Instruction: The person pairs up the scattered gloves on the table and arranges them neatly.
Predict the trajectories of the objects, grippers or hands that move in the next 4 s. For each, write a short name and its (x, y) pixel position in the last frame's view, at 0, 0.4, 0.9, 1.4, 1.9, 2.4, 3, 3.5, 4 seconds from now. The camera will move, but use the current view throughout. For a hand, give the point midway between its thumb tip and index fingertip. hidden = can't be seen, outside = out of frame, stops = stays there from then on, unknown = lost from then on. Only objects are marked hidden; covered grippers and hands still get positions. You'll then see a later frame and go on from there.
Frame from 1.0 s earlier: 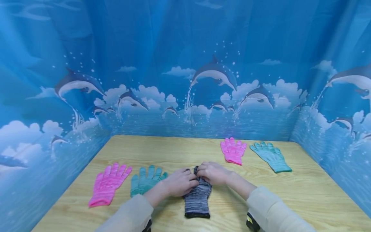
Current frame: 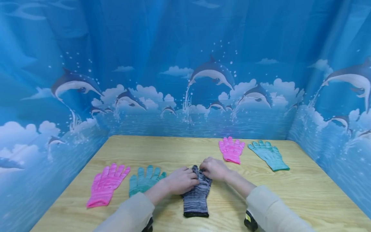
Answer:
left hand: (197, 186) (197, 186) (197, 187) (197, 187) (201, 184) (203, 188) (205, 189) stops
right hand: (201, 171) (203, 170) (203, 171) (202, 173) (204, 173) (205, 174) (211, 174) stops

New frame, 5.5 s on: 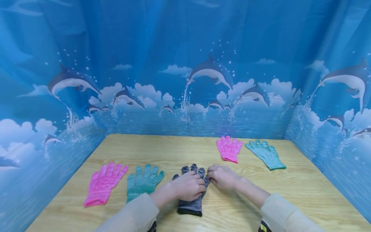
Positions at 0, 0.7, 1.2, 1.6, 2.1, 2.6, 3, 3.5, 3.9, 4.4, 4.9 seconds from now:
left hand: (203, 194) (203, 194) (203, 193) (203, 194) (204, 193) (204, 192) (199, 186) (183, 179) (169, 179) (148, 196) (140, 208)
right hand: (209, 179) (208, 178) (207, 179) (208, 179) (208, 178) (209, 175) (212, 168) stops

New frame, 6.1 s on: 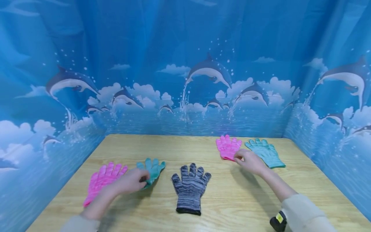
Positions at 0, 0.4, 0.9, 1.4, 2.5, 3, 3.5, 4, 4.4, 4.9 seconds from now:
teal knit glove: (151, 173) (153, 163) (164, 156) (174, 150) (198, 149) (208, 148) (227, 155) (241, 161) (253, 170) (243, 176)
teal knit glove: (266, 153) (266, 153) (264, 151) (266, 153) (268, 158) (272, 153) (277, 143) (278, 144) (278, 145) (275, 149)
left hand: (146, 184) (148, 162) (152, 151) (160, 145) (187, 142) (199, 143) (218, 150) (232, 153) (244, 166) (249, 191)
right hand: (234, 159) (251, 158) (270, 162) (272, 165) (271, 163) (280, 151) (289, 142) (289, 143) (289, 144) (285, 147)

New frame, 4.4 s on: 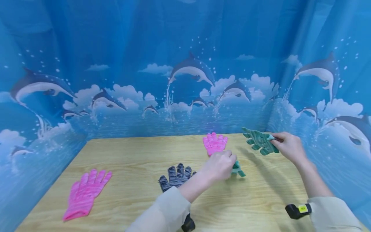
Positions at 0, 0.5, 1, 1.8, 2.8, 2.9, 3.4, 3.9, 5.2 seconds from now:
teal knit glove: (236, 168) (227, 175) (228, 182) (229, 187) (229, 187) (229, 187) (229, 187) (229, 187) hidden
teal knit glove: (260, 140) (258, 145) (255, 147) (237, 154) (224, 171) (224, 169) (224, 155) (222, 172) (225, 182)
left hand: (230, 163) (235, 187) (236, 201) (228, 214) (224, 220) stops
right hand: (271, 138) (267, 142) (265, 144) (246, 152) (233, 170) (233, 167) (235, 154) (230, 174) (230, 202)

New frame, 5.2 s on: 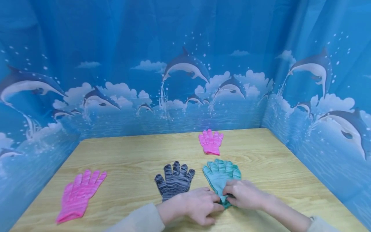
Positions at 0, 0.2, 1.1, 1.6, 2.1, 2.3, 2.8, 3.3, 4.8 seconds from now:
left hand: (219, 216) (219, 216) (220, 205) stops
right hand: (226, 199) (226, 200) (231, 204) (231, 205) (231, 202) (232, 202) (236, 174) (230, 163) (226, 162)

